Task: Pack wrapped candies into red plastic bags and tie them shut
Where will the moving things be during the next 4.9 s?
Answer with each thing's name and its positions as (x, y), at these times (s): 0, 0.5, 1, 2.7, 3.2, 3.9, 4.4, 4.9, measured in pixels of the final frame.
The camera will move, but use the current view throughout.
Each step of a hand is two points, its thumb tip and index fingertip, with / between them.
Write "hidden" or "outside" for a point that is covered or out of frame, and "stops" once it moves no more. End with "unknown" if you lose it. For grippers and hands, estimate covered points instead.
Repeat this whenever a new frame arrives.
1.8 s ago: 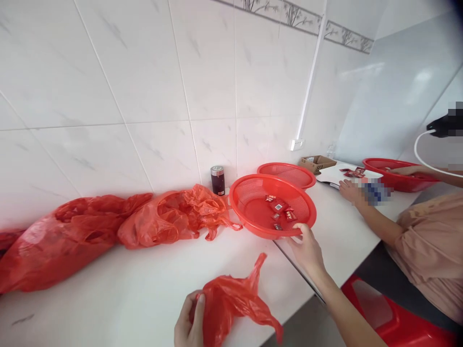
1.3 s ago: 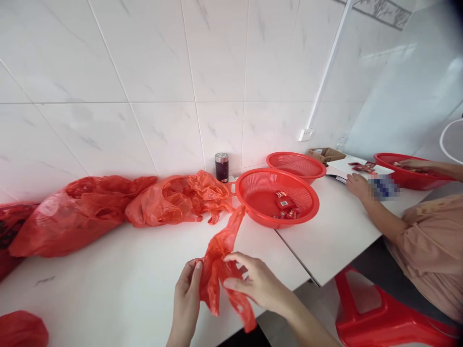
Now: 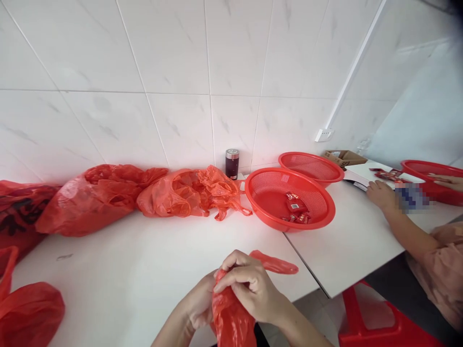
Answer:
small red plastic bag: (233, 310) (208, 251) (211, 275) hidden (226, 269) (230, 264) (225, 266) (225, 267)
red wrapped candies: (294, 204) (294, 204) (294, 204) (296, 211) (284, 209) (227, 256) stops
small red and gold wrapped candies: (299, 218) (299, 218) (299, 218) (299, 218) (299, 218) (299, 218) (304, 234) (287, 208)
left hand: (238, 274)/(237, 280) (180, 249)/(184, 249) (179, 266)/(185, 272) unknown
right hand: (233, 275)/(212, 294) (268, 234)/(258, 228) (232, 264)/(220, 244) (286, 234)/(284, 215) (284, 219)/(280, 212) (255, 209)/(252, 203) (290, 240)/(289, 228) (282, 217)/(279, 211)

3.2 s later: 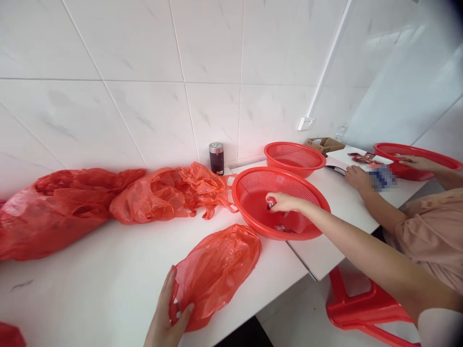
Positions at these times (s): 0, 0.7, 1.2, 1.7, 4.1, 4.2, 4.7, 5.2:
small red plastic bag: (216, 272) (219, 267) (214, 270) (214, 271) (174, 271) (176, 268) (141, 260) (123, 286)
red wrapped candies: (271, 202) (216, 258) (216, 258) (216, 258) (216, 258) (216, 258) hidden hidden
small red and gold wrapped candies: (284, 228) (284, 228) (292, 226) (272, 203) (177, 277) (177, 277) hidden hidden
left hand: (187, 294)/(174, 269) (190, 284)/(179, 254) (186, 295)/(168, 269) (176, 296)/(160, 276) (129, 257)/(140, 259) (118, 253)/(122, 263) (62, 231)/(80, 209) (98, 224)/(120, 205)
right hand: (272, 212)/(268, 205) (242, 206)/(238, 200) (279, 233)/(278, 220) (270, 211)/(266, 205) unknown

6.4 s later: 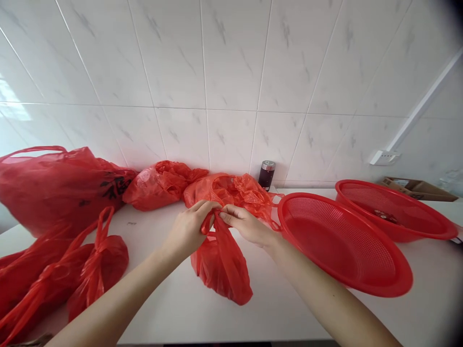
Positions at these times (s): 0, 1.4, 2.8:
small red plastic bag: (221, 262) (217, 236) (205, 248)
left hand: (206, 220)/(221, 213) (197, 227)/(200, 232) (192, 240)/(193, 238)
right hand: (220, 213)/(222, 223) (237, 217)/(235, 221) (246, 215)/(246, 215)

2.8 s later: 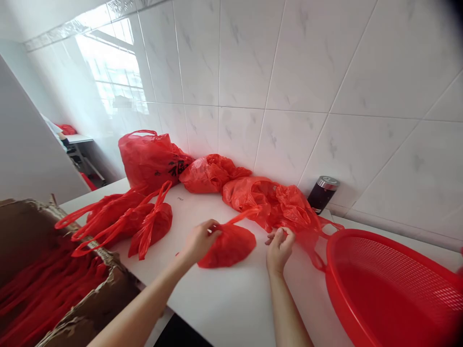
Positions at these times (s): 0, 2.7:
small red plastic bag: (227, 245) (177, 216)
left hand: (218, 232)/(220, 230) (210, 257)/(213, 247)
right hand: (280, 230)/(280, 230) (271, 299)/(265, 289)

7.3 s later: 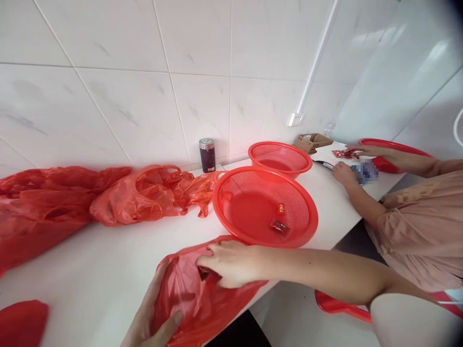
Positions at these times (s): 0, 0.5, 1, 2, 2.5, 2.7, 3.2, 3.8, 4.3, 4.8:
small red plastic bag: (203, 294) (203, 294) (203, 294) outside outside hidden outside (134, 304) (130, 314) (144, 287)
red patterned candy packets: (205, 272) (214, 266) (214, 266) hidden hidden hidden hidden hidden hidden hidden
small red and gold wrapped candies: (279, 223) (280, 229) (248, 214) hidden hidden hidden hidden hidden hidden hidden
right hand: (216, 291)/(197, 275) (271, 227)/(268, 210) (243, 226)/(241, 221) (211, 190)/(202, 189) (174, 174)/(156, 172) (71, 223)/(29, 226) (115, 263)/(124, 257) (133, 243)/(127, 243) (157, 219)/(158, 220) (162, 247)/(159, 237)

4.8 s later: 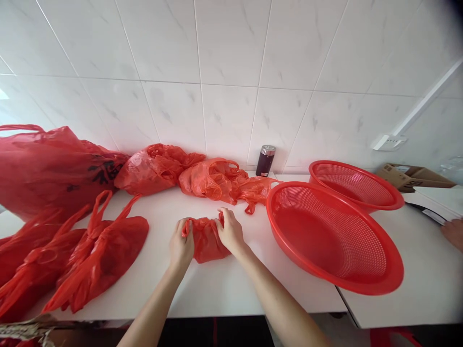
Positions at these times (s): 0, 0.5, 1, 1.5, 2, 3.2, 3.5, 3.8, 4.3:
small red plastic bag: (206, 240) (216, 231) (219, 226) (217, 227) (219, 222) (179, 240) (133, 240) stops
left hand: (189, 224)/(195, 222) (194, 219)/(197, 219) (195, 220)/(200, 213) (183, 219)/(185, 222) (214, 214)/(215, 213) (178, 221)/(176, 220) (174, 247)/(172, 231) (164, 258)/(157, 246) (210, 263)/(211, 252)
right hand: (218, 220)/(218, 211) (238, 212)/(232, 208) (243, 208)/(240, 204) (251, 204)/(248, 202) (245, 200)/(245, 197) (234, 205)/(232, 212) (228, 210)/(229, 216) (226, 213)/(227, 219) (253, 201)/(255, 204)

